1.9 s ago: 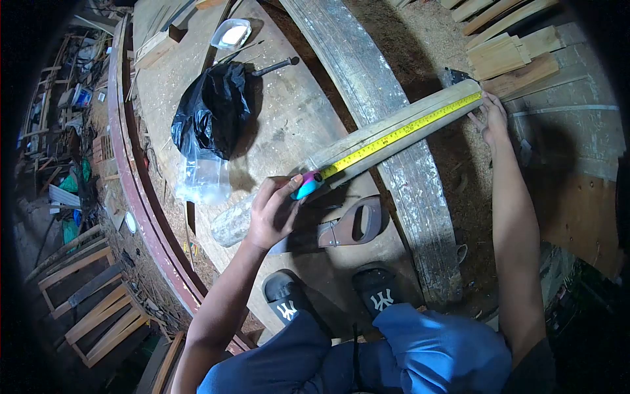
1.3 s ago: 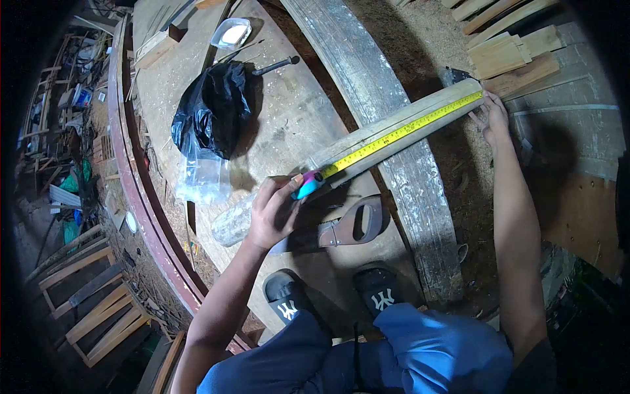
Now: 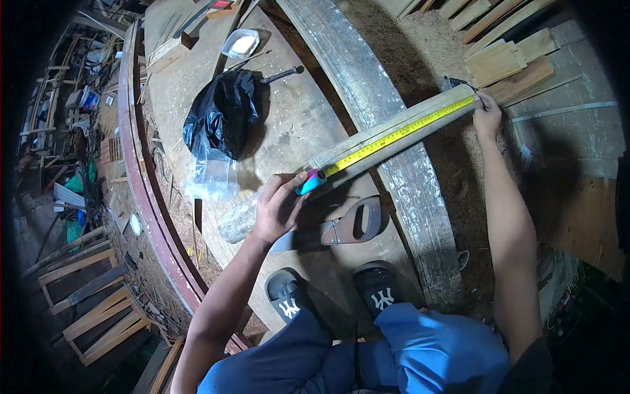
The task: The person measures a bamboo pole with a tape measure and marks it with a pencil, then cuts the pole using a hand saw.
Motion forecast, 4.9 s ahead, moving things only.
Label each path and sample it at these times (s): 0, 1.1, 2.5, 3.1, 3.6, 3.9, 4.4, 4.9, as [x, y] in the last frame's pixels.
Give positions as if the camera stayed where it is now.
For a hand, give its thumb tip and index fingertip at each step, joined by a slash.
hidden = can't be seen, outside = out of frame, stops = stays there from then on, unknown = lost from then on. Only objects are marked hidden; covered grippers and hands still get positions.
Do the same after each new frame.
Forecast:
hand saw with brown handle: [324, 231] [324, 231] [393, 240] [357, 206] [356, 205] [354, 206] [350, 202] [346, 197]
right hand: [475, 92]/[476, 89] [397, 212]/[402, 193] [427, 276]/[434, 273] [384, 254]/[389, 256] [383, 249]/[389, 256] [377, 249]/[386, 258] [370, 246]/[380, 254] [366, 235]/[375, 242]

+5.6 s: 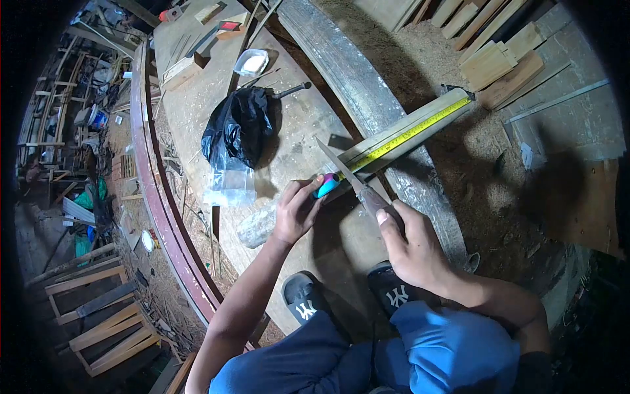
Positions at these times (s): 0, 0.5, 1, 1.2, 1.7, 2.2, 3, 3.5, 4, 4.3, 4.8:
hand saw with brown handle: [359, 188] [358, 192] [357, 191] [355, 191] [354, 191] [352, 189] [351, 187] [352, 189] [352, 186] [353, 186] [390, 175]
right hand: [379, 215]/[388, 224] [375, 223]/[385, 230] [373, 223]/[383, 229] [371, 222]/[380, 228] [369, 220]/[379, 225] [368, 219]/[378, 225] [367, 217]/[377, 223] [367, 217]/[377, 223] [366, 214]/[376, 219] [369, 211]/[375, 217] [415, 212]/[416, 224]

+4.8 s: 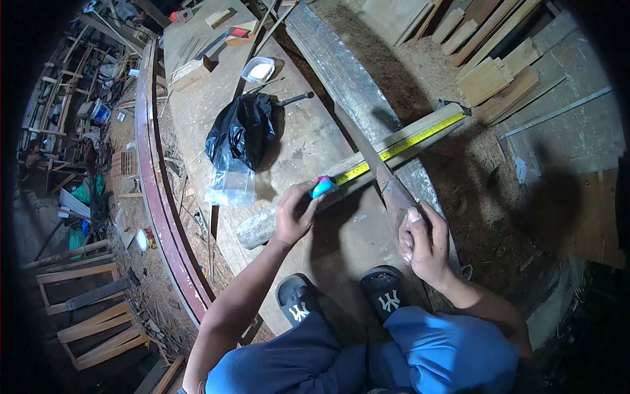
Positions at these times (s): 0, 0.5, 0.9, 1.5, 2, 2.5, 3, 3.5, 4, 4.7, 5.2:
pink and blue tape measure: [323, 187] [313, 168] [311, 162] [312, 163] [315, 163] [343, 150] [361, 139] [390, 132] [424, 117] [456, 108] [402, 104]
hand saw with brown handle: [385, 177] [391, 177] [391, 176] [388, 177] [387, 179] [395, 178] [444, 171] [468, 195] [466, 189] [484, 141] [463, 117]
left hand: [320, 197]/[317, 179] [306, 165]/[303, 158] [299, 157]/[302, 154] [300, 158]/[302, 154] [305, 159]/[308, 155] [335, 146]/[333, 141] [359, 136]/[353, 130] [393, 134]/[386, 122] [425, 121]/[421, 109] [457, 113]/[453, 100] [408, 110]/[399, 91]
right hand: [407, 212]/[409, 223] [417, 210]/[418, 226] [419, 210]/[420, 226] [415, 210]/[417, 226] [416, 211]/[418, 228] [422, 209]/[419, 217] [460, 218]/[456, 211] [454, 217]/[457, 222] [460, 209]/[463, 209] [481, 161]/[480, 161] [466, 153]/[467, 150]

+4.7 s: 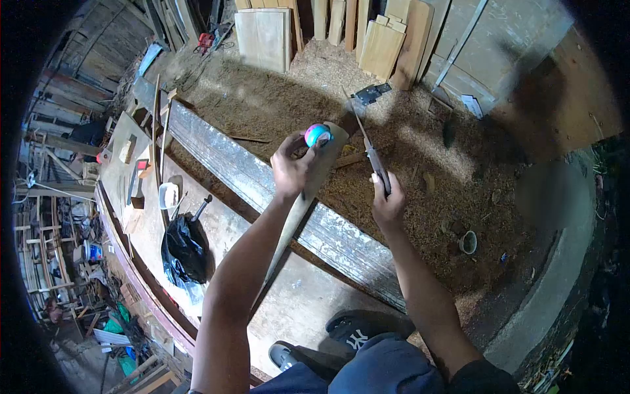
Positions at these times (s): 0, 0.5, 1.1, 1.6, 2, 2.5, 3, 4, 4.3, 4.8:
pink and blue tape measure: [318, 136] [252, 186] [205, 276] [213, 265] [205, 262] stops
hand saw with brown handle: [369, 148] [314, 154] [253, 260] [249, 271] [253, 277] [248, 278] [254, 278] [259, 277] stops
bamboo pole: [298, 204] [298, 204] [298, 204] [298, 204] [298, 225] [294, 219] [299, 221] stops
left hand: [316, 145]/[307, 133] [249, 199]/[239, 180] [202, 288]/[192, 279] [210, 277]/[202, 271] [231, 294]/[219, 284] [245, 295]/[225, 271] [253, 297]/[229, 278] [250, 289]/[228, 273] [256, 286]/[227, 270] [257, 282]/[232, 269]
right hand: [375, 174]/[377, 172] [338, 190]/[340, 184] [271, 275]/[279, 270] [278, 292]/[280, 291] [283, 300]/[286, 300] [279, 302]/[281, 301] [284, 301]/[294, 307] [294, 305]/[300, 307] [292, 306]/[306, 315] [292, 307]/[303, 314]

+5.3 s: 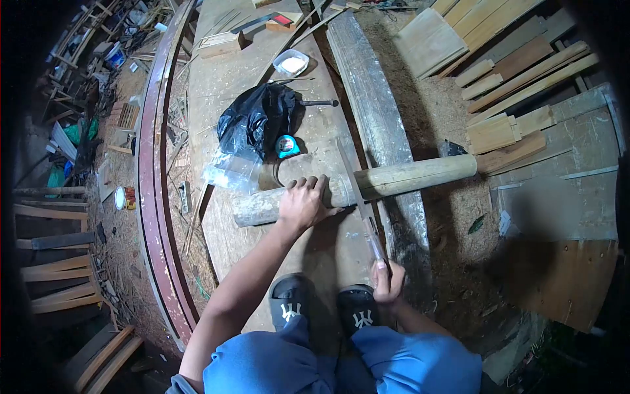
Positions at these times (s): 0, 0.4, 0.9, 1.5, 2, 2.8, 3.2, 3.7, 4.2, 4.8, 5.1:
hand saw with brown handle: [363, 213] [363, 209] [361, 204] [362, 208] [373, 201] [368, 212] [368, 202] [370, 206] [388, 213] [405, 214] [428, 191]
bamboo pole: [355, 187] [356, 188] [357, 188] [356, 188] [357, 188] [358, 188] [355, 189] [362, 188] [371, 188] [397, 187] [412, 174]
left hand: [337, 206]/[322, 177] [338, 207]/[322, 177] [336, 207]/[323, 178] [338, 209]/[323, 176] [339, 208]/[323, 176] [345, 206]/[322, 175] [339, 210]/[323, 177] [337, 209]/[324, 179] [337, 208]/[329, 175] [354, 213]/[341, 177] [373, 198]/[365, 156]
right hand: [377, 259]/[376, 273] [376, 255]/[376, 269] [375, 249]/[375, 264] [374, 255]/[371, 268] [385, 247]/[380, 262] [386, 260]/[383, 274] [391, 242]/[386, 264] [380, 258]/[378, 267] [399, 262]/[393, 272] [413, 256]/[405, 269] [430, 241]/[418, 257]

